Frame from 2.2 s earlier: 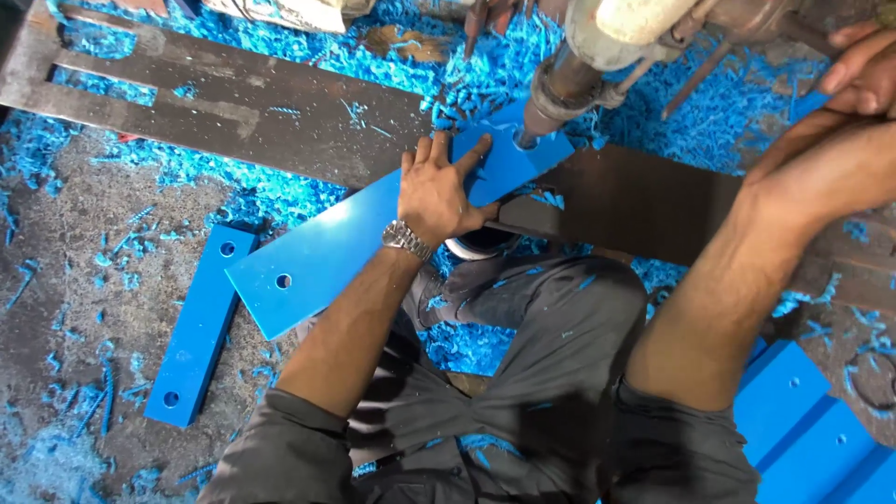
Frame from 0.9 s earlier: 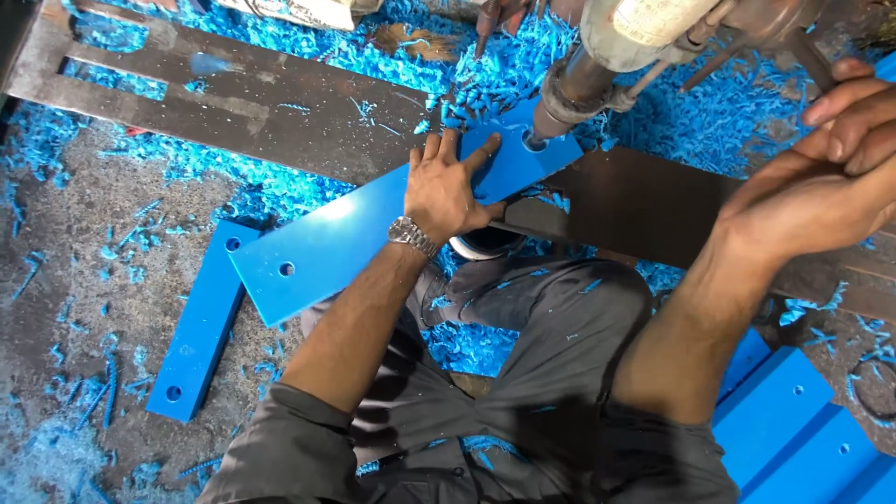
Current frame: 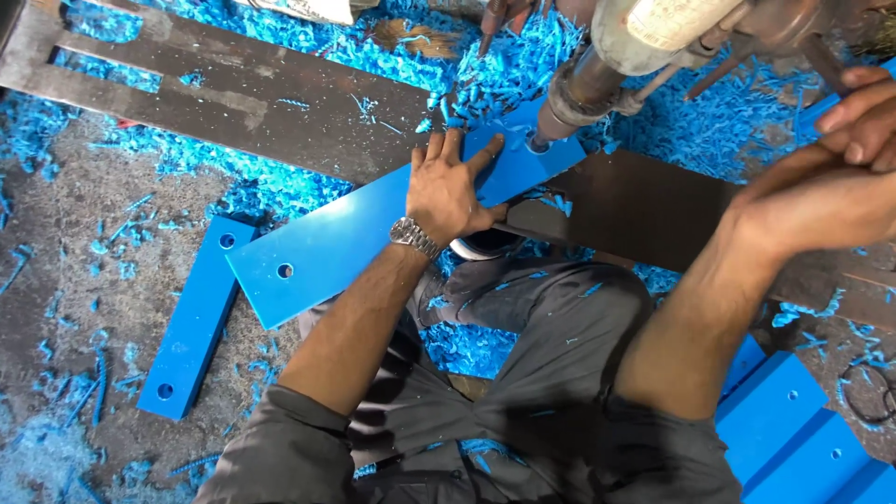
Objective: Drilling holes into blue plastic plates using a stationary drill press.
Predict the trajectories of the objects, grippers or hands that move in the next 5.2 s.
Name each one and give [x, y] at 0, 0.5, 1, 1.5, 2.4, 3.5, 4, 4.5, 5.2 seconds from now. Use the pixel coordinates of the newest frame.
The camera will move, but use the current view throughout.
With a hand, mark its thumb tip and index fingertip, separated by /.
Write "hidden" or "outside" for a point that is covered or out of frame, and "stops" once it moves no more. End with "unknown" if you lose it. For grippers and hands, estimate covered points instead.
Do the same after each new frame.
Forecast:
wide blue plastic plate with two holes: [407, 209] [415, 207] [410, 217] [401, 253] [372, 318] stops
drill press feed handle with metal spokes: [777, 28] [791, 24] [778, 44] [797, 90] hidden [804, 303] stops
curled blue plastic shaving: hidden hidden hidden [510, 169] [510, 169] [472, 333] hidden hidden hidden
left hand: [499, 216]/[502, 135] [505, 216]/[510, 136] [500, 224]/[501, 146] [491, 261]/[495, 182] [466, 323]/[471, 245] [477, 322]/[474, 244] [470, 320]/[475, 245] [473, 320]/[477, 246] [529, 402]/[521, 365]
right hand: outside/[853, 161] outside/[865, 141] outside [751, 168]/[691, 196] [521, 271]/[529, 268] [486, 327]/[500, 329] [505, 265]/[508, 255] [522, 274]/[529, 271] [422, 317]/[416, 260]

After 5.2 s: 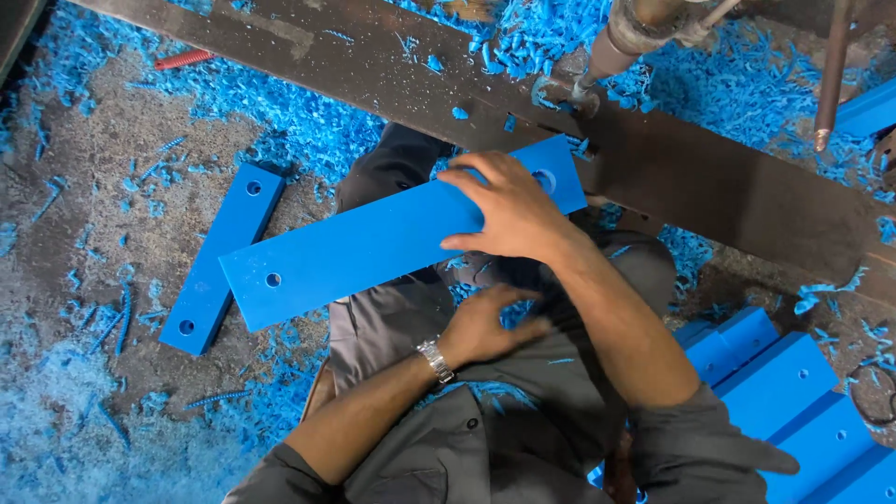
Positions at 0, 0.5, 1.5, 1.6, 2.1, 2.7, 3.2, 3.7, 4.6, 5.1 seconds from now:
wide blue plastic plate with two holes: [405, 232] [391, 220] [398, 216] [401, 208] [411, 208] [414, 202] [437, 176] [452, 150] [456, 159] [459, 154]
drill press feed handle with metal spokes: [836, 56] [836, 56] [836, 56] [836, 56] [836, 56] outside outside outside outside outside
left hand: [540, 335]/[534, 302] [396, 251]/[411, 243] [485, 228]/[466, 150] [482, 228]/[476, 144] [489, 225]/[500, 138] [492, 216]/[499, 135] [526, 184]/[535, 106] [538, 163]/[545, 83] stops
right hand: [447, 235]/[447, 175] [430, 253]/[463, 202] [422, 230]/[415, 211] [430, 220]/[420, 200] [544, 241]/[543, 235] outside [772, 58]/[746, 79] [760, 50]/[736, 65] [755, 19]/[750, 32] outside

